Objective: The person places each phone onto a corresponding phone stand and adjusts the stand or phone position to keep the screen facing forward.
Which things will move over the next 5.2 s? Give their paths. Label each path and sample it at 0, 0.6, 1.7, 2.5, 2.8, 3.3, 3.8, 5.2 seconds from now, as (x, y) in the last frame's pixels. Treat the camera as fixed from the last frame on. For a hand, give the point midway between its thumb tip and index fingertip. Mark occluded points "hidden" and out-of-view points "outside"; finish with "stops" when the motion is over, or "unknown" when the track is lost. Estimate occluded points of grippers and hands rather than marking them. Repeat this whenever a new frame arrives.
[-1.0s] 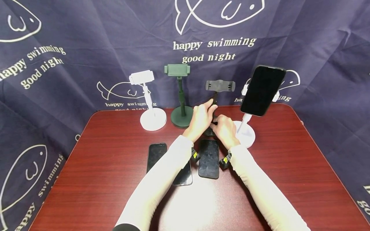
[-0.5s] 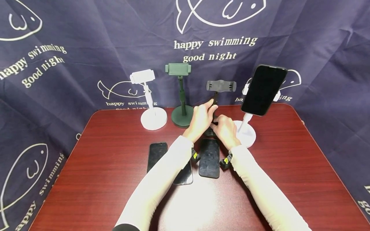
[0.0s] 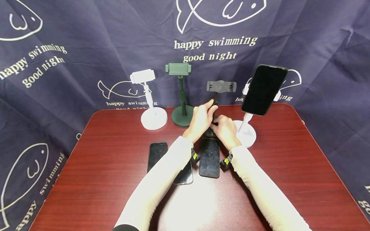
left hand: (219, 102) (220, 103) (208, 128) (203, 149) (200, 150) (198, 147) (207, 141) (210, 145)
right hand: (214, 123) (214, 123) (227, 138) (229, 155) (223, 157) (219, 163) (217, 168) (217, 173)

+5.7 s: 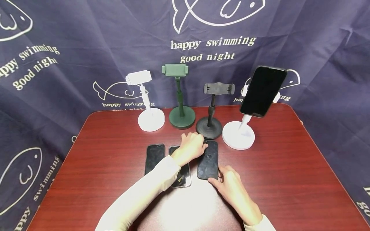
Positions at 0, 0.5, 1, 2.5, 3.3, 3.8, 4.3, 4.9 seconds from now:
black smartphone: (208, 160) (208, 160) (209, 160) (208, 163) (209, 159) (208, 150) (207, 144) (207, 136)
left hand: (208, 145) (210, 143) (210, 143) (209, 143) (208, 140) (204, 136) (200, 133) (202, 138)
right hand: (214, 176) (214, 176) (214, 176) (220, 152) (219, 151) (219, 144) (222, 140) (221, 128)

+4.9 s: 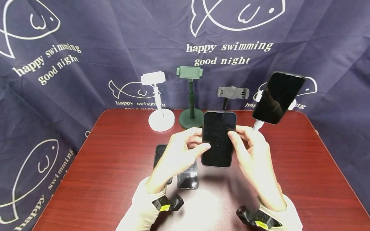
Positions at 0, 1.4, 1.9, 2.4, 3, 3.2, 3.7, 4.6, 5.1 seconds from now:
black smartphone: (219, 139) (209, 135) (203, 130) (198, 127) (199, 129) (200, 129) (206, 133) (216, 125) (216, 126)
left hand: (213, 141) (204, 139) (198, 135) (193, 133) (194, 134) (194, 135) (201, 137) (208, 143) (210, 146)
right hand: (233, 132) (224, 142) (217, 145) (216, 147) (215, 148) (214, 148) (216, 149) (226, 143) (226, 142)

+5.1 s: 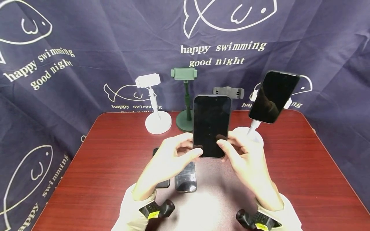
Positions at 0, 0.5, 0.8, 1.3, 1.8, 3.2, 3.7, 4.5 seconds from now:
black smartphone: (211, 126) (205, 130) (201, 125) (200, 125) (206, 131) (230, 112) (232, 103) (231, 93)
left hand: (206, 147) (202, 144) (200, 140) (198, 140) (202, 142) (205, 129) (210, 115) (222, 90)
right hand: (222, 143) (217, 143) (214, 146) (212, 152) (216, 158) (235, 134) (237, 125) (236, 116)

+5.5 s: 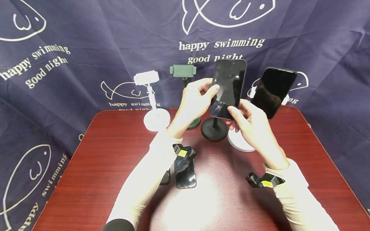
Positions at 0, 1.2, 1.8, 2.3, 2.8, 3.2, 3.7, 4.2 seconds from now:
right hand: (232, 111) (240, 92) (244, 92) stops

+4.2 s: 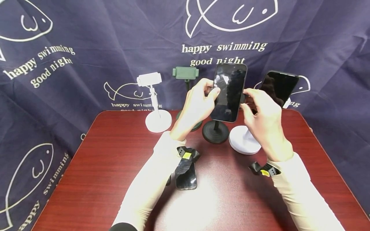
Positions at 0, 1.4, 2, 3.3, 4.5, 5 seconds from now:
left hand: (221, 87) (220, 88) (221, 88) (221, 88) (222, 92) (222, 115)
right hand: (248, 95) (242, 92) (242, 93) (240, 92) (237, 100) (230, 119)

